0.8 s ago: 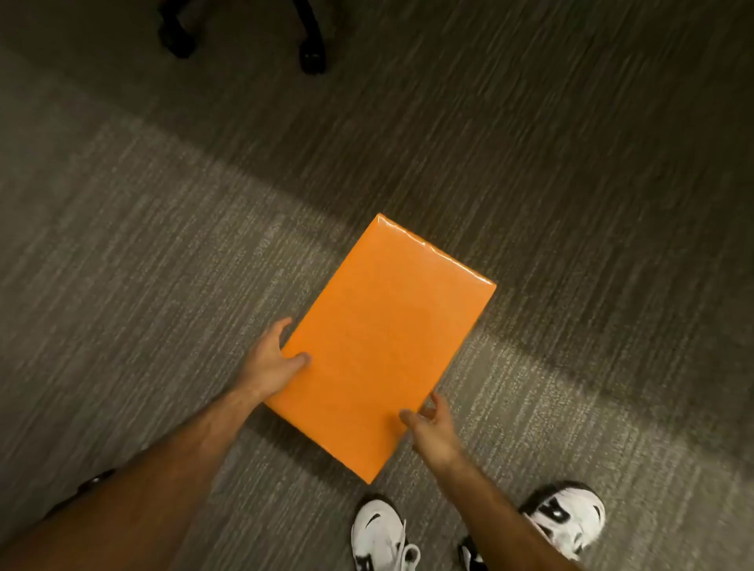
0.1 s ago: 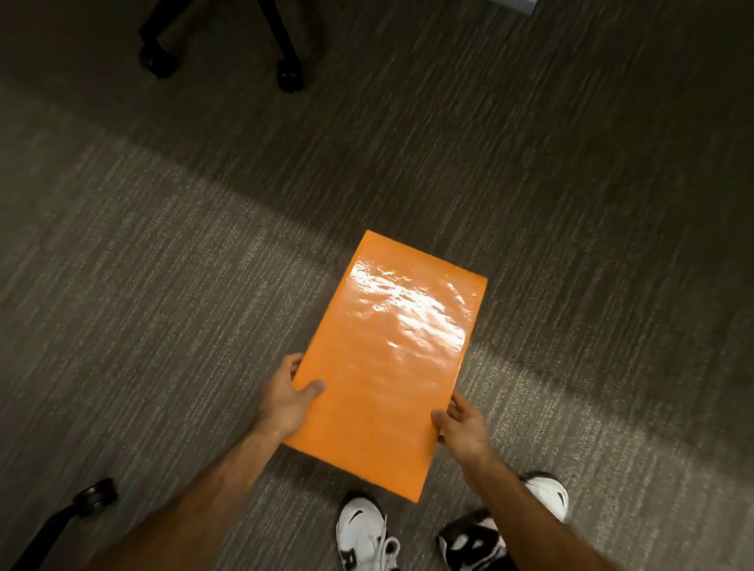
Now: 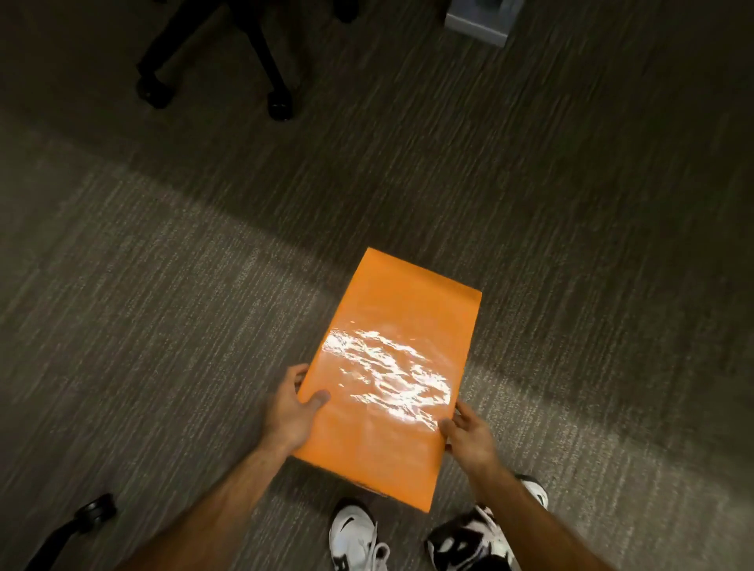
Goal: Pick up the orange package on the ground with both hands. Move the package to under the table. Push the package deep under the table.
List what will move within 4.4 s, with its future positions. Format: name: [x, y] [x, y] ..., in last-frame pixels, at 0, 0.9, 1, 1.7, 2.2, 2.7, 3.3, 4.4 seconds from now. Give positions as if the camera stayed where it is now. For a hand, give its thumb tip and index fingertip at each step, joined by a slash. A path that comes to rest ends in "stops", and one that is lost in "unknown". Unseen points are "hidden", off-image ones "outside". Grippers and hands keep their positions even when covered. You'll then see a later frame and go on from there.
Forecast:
orange package: [390, 373] [615, 124] [607, 122] [575, 152] [581, 143] [578, 136] [584, 79] [585, 71]
left hand: [326, 394]/[311, 372] [531, 143]/[495, 120] [530, 142]/[500, 122] [531, 160]/[519, 136] [547, 187]/[541, 146] [546, 176]/[532, 152] [561, 99]/[551, 79] [551, 122]/[543, 65]
right hand: [440, 423]/[448, 401] [702, 193]/[694, 189] [680, 196]/[674, 190] [600, 181]/[630, 171] [564, 194]/[596, 170] [565, 178]/[585, 171] [582, 101]/[602, 94] [576, 129]/[620, 102]

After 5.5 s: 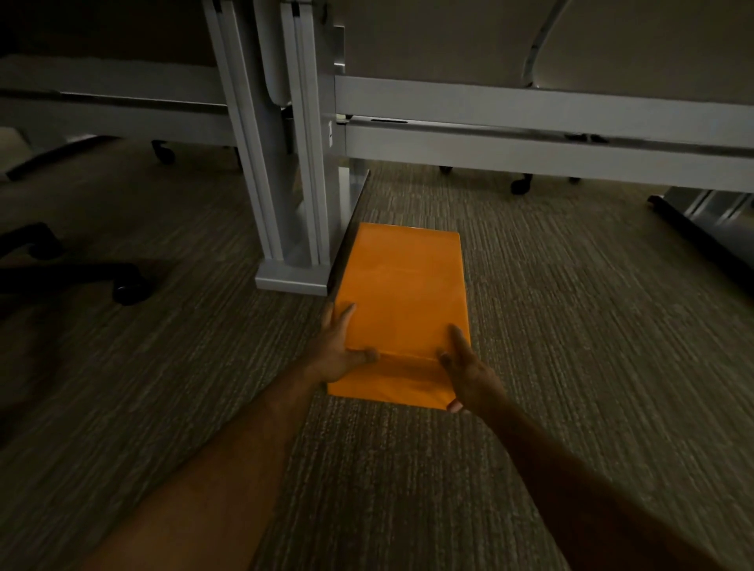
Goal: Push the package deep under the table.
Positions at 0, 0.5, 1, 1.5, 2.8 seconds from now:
orange package: [402, 306] [401, 305] [386, 302] [373, 286] [377, 284]
left hand: [380, 348]/[350, 302] [375, 342]/[331, 315] [345, 333]/[313, 313] [337, 317]/[336, 304] [335, 337]/[345, 314]
right hand: [440, 350]/[460, 321] [441, 353]/[462, 324] [414, 355]/[437, 318] [402, 338]/[419, 300] [493, 403]/[487, 369]

